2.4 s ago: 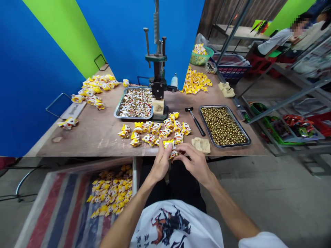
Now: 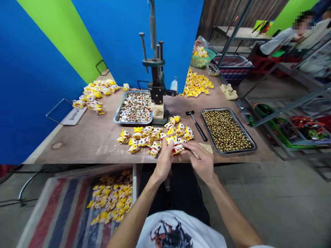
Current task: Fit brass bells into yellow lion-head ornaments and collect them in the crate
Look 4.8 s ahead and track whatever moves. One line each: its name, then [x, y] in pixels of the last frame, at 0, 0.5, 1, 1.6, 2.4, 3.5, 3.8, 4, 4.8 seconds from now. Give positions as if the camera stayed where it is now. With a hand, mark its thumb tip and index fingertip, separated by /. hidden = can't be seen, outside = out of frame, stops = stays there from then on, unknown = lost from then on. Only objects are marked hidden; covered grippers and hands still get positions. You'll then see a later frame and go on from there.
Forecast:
yellow lion-head ornament: [174, 145] [171, 153] [156, 160] [183, 153] [180, 153] hidden hidden hidden hidden
bunch of yellow lion-head ornaments: [149, 140] [149, 140] [149, 140] [149, 140] [160, 141] [96, 185] [86, 220] hidden hidden
left hand: [173, 139]/[175, 136] [167, 154]/[171, 142] [152, 158]/[157, 149] [157, 156]/[144, 138] [157, 153]/[151, 136] [116, 189]/[98, 178] [100, 220]/[88, 218] unknown
right hand: [185, 150]/[181, 144] [184, 162]/[177, 156] [164, 169]/[159, 163] [183, 154]/[184, 150] [169, 143]/[171, 131] [115, 173]/[122, 152] [86, 209]/[94, 196] unknown

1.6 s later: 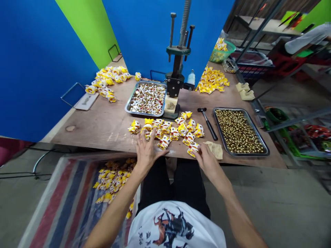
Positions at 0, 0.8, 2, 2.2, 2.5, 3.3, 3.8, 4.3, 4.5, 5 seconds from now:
bunch of yellow lion-head ornaments: [163, 134] [171, 136] [112, 171] [97, 201] hidden hidden hidden hidden hidden hidden
pile of yellow lion-head ornaments: [108, 81] [108, 81] [108, 81] [108, 81] [108, 81] [108, 81] [106, 82] [111, 89] [113, 91] [110, 99]
left hand: [166, 150]/[155, 130] [166, 146]/[162, 130] [128, 176]/[112, 164] [108, 202]/[97, 199] unknown
right hand: [194, 151]/[195, 147] [179, 139]/[182, 127] [129, 161]/[134, 142] [97, 190]/[103, 180] unknown

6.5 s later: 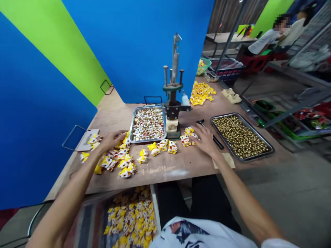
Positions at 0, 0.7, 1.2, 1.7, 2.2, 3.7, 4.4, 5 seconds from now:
yellow lion-head ornament: hidden [193, 141] [191, 141] [199, 147] [196, 158] [167, 165] hidden hidden
bunch of yellow lion-head ornaments: hidden hidden hidden hidden hidden [184, 156] [177, 151] [168, 153]
left hand: [127, 134]/[128, 133] [179, 142]/[182, 134] [190, 145]/[193, 139] [199, 143]/[199, 143] [190, 151]/[194, 151] [175, 167]/[164, 154] [181, 160]/[175, 146] [175, 167]/[169, 154]
right hand: [191, 137]/[190, 129] [220, 134]/[214, 130] [228, 138]/[226, 138] [220, 149]/[216, 147] [210, 162]/[206, 157] [238, 135]/[239, 133] [185, 156]/[182, 149] [168, 146]/[162, 141]

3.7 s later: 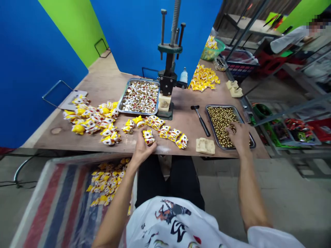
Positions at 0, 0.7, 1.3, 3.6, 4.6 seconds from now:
bunch of yellow lion-head ornaments: [168, 132] [163, 128] [153, 127] hidden hidden
yellow lion-head ornament: [139, 122] [139, 122] [139, 122] [139, 122] [153, 128]
left hand: [156, 141]/[148, 127] [164, 137]/[162, 123] [157, 140]/[153, 127] unknown
right hand: [226, 123]/[227, 123] [169, 134]/[168, 127] [153, 120]/[149, 115] [107, 184]/[103, 182] [155, 130]/[157, 126]

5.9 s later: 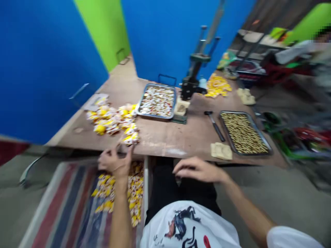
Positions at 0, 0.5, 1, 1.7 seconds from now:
yellow lion-head ornament: [131, 139] [140, 134] [178, 136] [166, 145]
small brass bell: hidden hidden [203, 138] [171, 148]
left hand: [129, 146]/[115, 146] [146, 140]/[135, 137] [179, 128]/[176, 131] [168, 138]/[163, 143]
right hand: [176, 169]/[170, 168] [238, 133]/[235, 133] [215, 138]/[211, 135] [176, 149]/[165, 144]

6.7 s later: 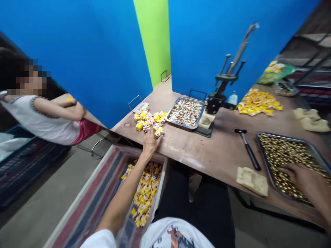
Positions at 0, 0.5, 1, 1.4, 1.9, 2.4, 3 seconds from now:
yellow lion-head ornament: [158, 131] [189, 138] [225, 155] [211, 156] [195, 147] [203, 148] hidden
yellow lion-head ornament: hidden hidden hidden hidden [154, 129] [177, 136] [214, 150]
left hand: [161, 135]/[157, 129] [196, 139]/[190, 137] [231, 144]/[229, 153] [217, 147]/[213, 154] [160, 129]/[154, 130] [182, 139]/[171, 133] [225, 153]/[214, 142]

